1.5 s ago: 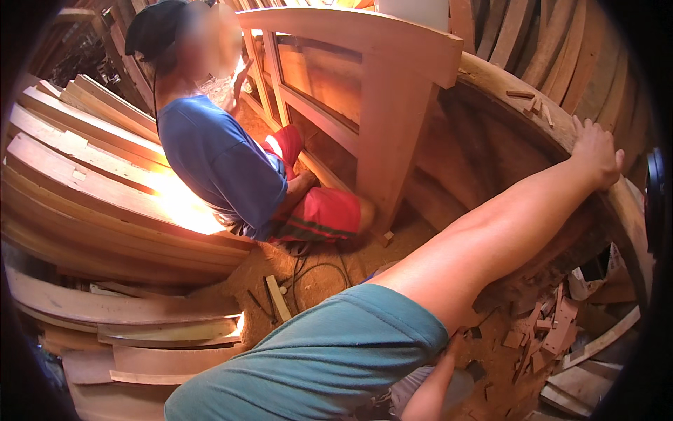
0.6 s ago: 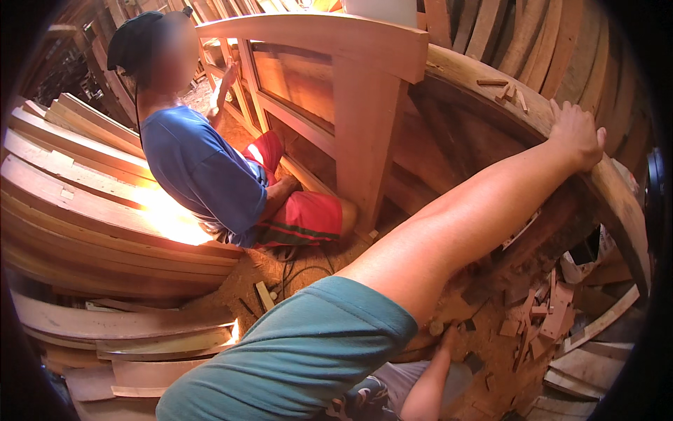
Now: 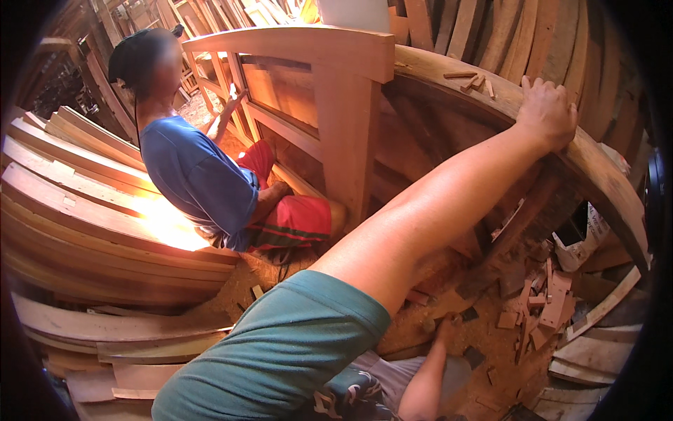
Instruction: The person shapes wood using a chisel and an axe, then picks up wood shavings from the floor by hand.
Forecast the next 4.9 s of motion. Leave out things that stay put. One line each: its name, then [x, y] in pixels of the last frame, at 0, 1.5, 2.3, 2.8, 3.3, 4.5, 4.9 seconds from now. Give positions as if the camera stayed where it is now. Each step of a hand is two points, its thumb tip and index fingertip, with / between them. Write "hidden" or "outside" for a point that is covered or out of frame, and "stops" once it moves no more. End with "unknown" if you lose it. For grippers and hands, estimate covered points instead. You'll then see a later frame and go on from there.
wooden-handled chisel: [429, 327] [420, 322] [430, 331] [442, 328] [430, 330] [429, 360] [434, 323]
left hand: [571, 109]/[559, 100] [565, 125]/[555, 103] [561, 124]/[552, 103] [558, 104]/[554, 102] [459, 283]/[468, 278] [420, 347]/[452, 337] [438, 334]/[450, 320]
right hand: [452, 311]/[451, 313] [440, 309]/[438, 308] [450, 316]/[449, 314] [454, 316]/[450, 313] [443, 314]/[440, 313] [442, 347]/[446, 340] [436, 319]/[438, 313]

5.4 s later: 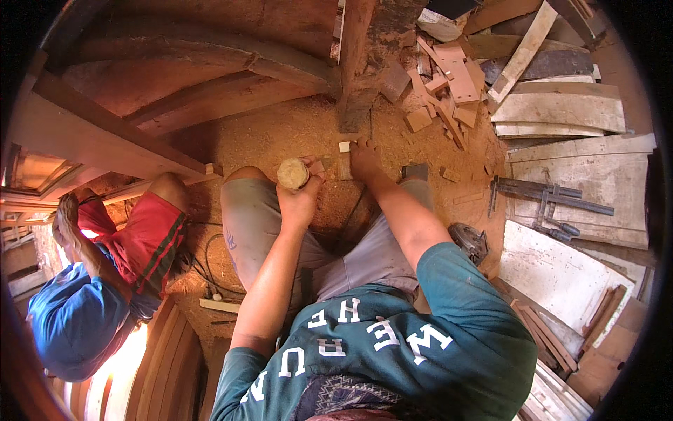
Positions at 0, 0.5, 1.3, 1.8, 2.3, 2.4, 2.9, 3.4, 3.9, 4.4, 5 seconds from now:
wooden-handled chisel: [296, 175] [299, 167] [301, 168] [303, 167] [302, 166] [303, 166] [301, 165] [301, 165] [310, 132] [339, 118] [332, 117]
small wood piece with a white edge: [346, 146] [350, 145] [350, 150] [355, 157] [358, 154] [360, 154] [351, 159] [357, 149] stops
left hand: [319, 175]/[311, 162] [319, 170]/[312, 158] [321, 170]/[315, 160] [322, 168]/[317, 158] [322, 168]/[317, 158] [324, 169]/[318, 159] [324, 168]/[316, 159] [323, 168]/[315, 159] [336, 137]/[328, 137] [354, 124]/[349, 117] [347, 121]/[341, 112]
right hand: [358, 161]/[355, 145] [360, 161]/[362, 150] [358, 158]/[360, 150] [362, 157]/[358, 151] [360, 155]/[359, 145] [358, 155]/[358, 145] [359, 146]/[359, 145] stops

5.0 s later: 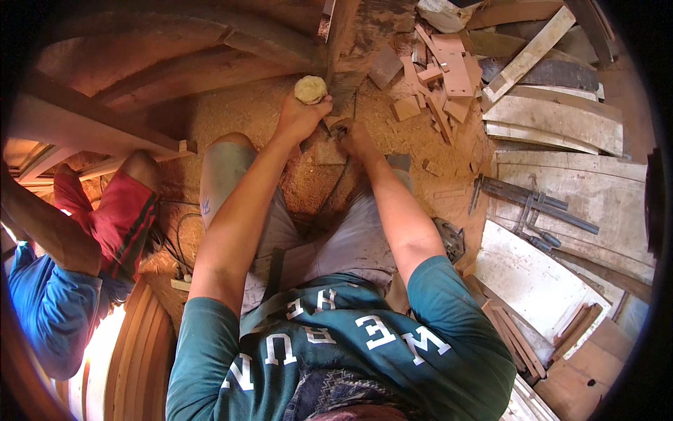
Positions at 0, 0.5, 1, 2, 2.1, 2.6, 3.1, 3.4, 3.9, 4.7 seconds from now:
wooden-handled chisel: [313, 98] [319, 99] [325, 101] [338, 110] [339, 108] [337, 111] [332, 104] [340, 115] [338, 110] [324, 109]
small axe: [399, 163] [399, 163] [399, 163] [446, 193] [442, 187] [459, 129] [395, 136] [397, 130] [403, 140] [395, 144]
left hand: [329, 103]/[324, 93] [334, 107]/[332, 97] [337, 112]/[337, 100] [350, 125]/[350, 107] [351, 124]/[350, 106] [350, 125]/[349, 109] [345, 116]/[343, 103] [355, 132]/[354, 114] [352, 124]/[350, 108] [338, 120]/[336, 105]
right hand: [340, 134]/[334, 126] [387, 142]/[388, 131] [400, 190]/[400, 185] [423, 194]/[432, 185] [419, 191]/[427, 182] [414, 131]/[426, 111] [383, 151]/[393, 144] [376, 148]/[387, 138] [385, 153]/[395, 146] [381, 154]/[390, 149]

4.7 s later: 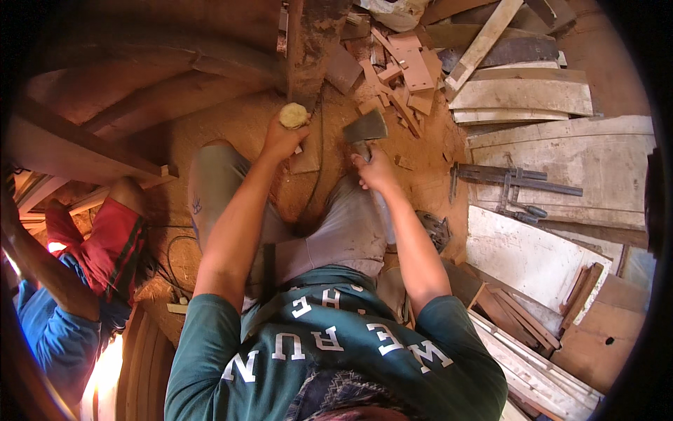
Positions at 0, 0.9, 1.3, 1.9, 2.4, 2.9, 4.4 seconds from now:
wooden-handled chisel: [293, 119] [245, 125] [248, 125] [266, 120] [272, 117] [286, 107] [212, 143]
small axe: [364, 143] [378, 168] stops
small wood piece with a white edge: [298, 148] [296, 140] [294, 139] hidden hidden hidden [354, 175]
left hand: [307, 127]/[305, 114] [263, 124]/[258, 115] [262, 126]/[258, 117] [278, 124]/[271, 112] [282, 122]/[274, 107] [295, 115]/[289, 100] [114, 159]/[151, 143]
right hand: [352, 155]/[362, 150] [306, 152]/[310, 144] [299, 149]/[303, 138] [312, 152]/[317, 146] [312, 148]/[314, 143] [332, 140]/[333, 132] [356, 172]/[356, 166]

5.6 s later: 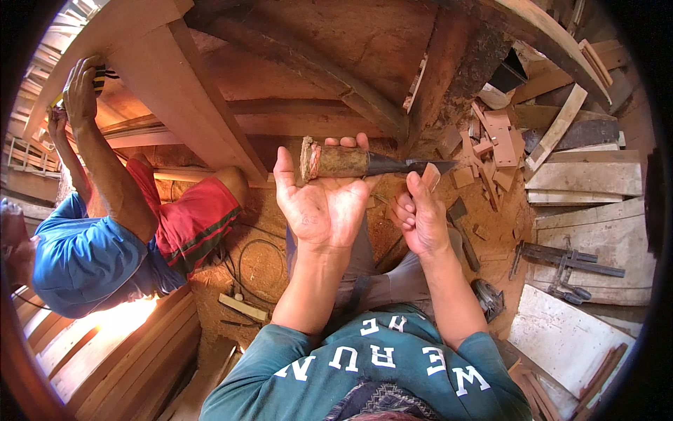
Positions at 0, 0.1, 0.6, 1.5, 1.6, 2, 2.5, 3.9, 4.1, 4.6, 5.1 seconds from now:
wooden-handled chisel: [368, 163] [368, 160] [375, 156] [395, 164] [398, 164] [400, 164] [395, 166] [386, 155] [392, 162] [396, 155] [400, 156]
small wood piece with a white edge: [430, 177] [427, 171] [425, 162] [488, 197] [495, 202] [521, 215] [544, 221] [431, 190] [425, 189] [427, 186] [417, 185]
left hand: [280, 151]/[326, 142] [280, 149]/[323, 142] [285, 147]/[331, 141] [296, 151]/[354, 144] [300, 149]/[354, 143] [311, 145]/[351, 146] [316, 150]/[360, 144] [409, 160]/[400, 159] [412, 169]/[404, 163] [408, 162]/[403, 153] [413, 165]/[410, 154]
right hand: [415, 175]/[412, 184] [418, 166]/[416, 178] [422, 159]/[418, 167] [440, 170]/[434, 180] [443, 170]/[438, 181] [441, 171]/[438, 184] [433, 174]/[432, 186] [403, 199]/[401, 191] stops

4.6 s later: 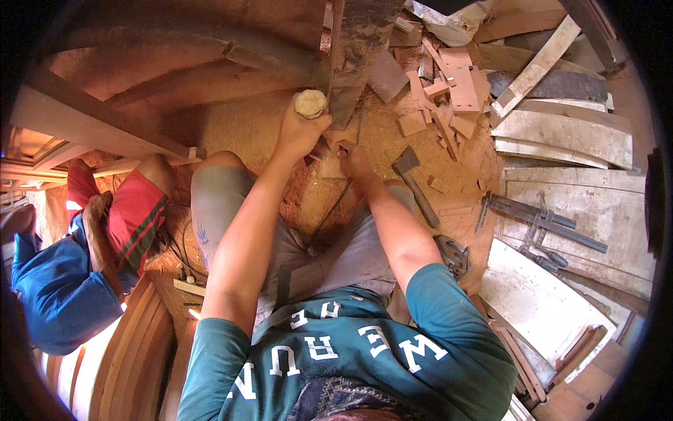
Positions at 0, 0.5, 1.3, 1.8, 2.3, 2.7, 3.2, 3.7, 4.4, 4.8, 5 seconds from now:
wooden-handled chisel: [312, 109] [318, 109] [324, 109] [326, 107] [327, 112] [328, 111] [326, 112] [326, 117] [321, 114] [293, 110] [288, 113]
small axe: [412, 181] [412, 181] [412, 181] [412, 172] [414, 177] [419, 174] [409, 164] [469, 131] [397, 139] [409, 180] [409, 180]
small wood piece with a white edge: [342, 148] [334, 149] [334, 147] [330, 146] [330, 146] [330, 146] [330, 146] [330, 146] [330, 146] [330, 146] [343, 134]
left hand: [327, 116]/[322, 106] [334, 118]/[330, 105] [337, 119]/[335, 104] [338, 119]/[338, 102] [338, 128]/[341, 109] [339, 124]/[343, 105] [340, 125]/[338, 108] [344, 128]/[339, 111] [332, 126]/[330, 109] [309, 117]/[301, 103] [305, 119]/[298, 107]
right hand: [340, 152]/[337, 143] [340, 153]/[338, 143] [341, 152]/[340, 142] [411, 177]/[414, 170] [416, 189]/[421, 181] [413, 177]/[416, 179] [392, 181]/[403, 172] [408, 127]/[427, 116] [392, 159]/[403, 145] [360, 150]/[369, 146] [336, 141]/[348, 142]

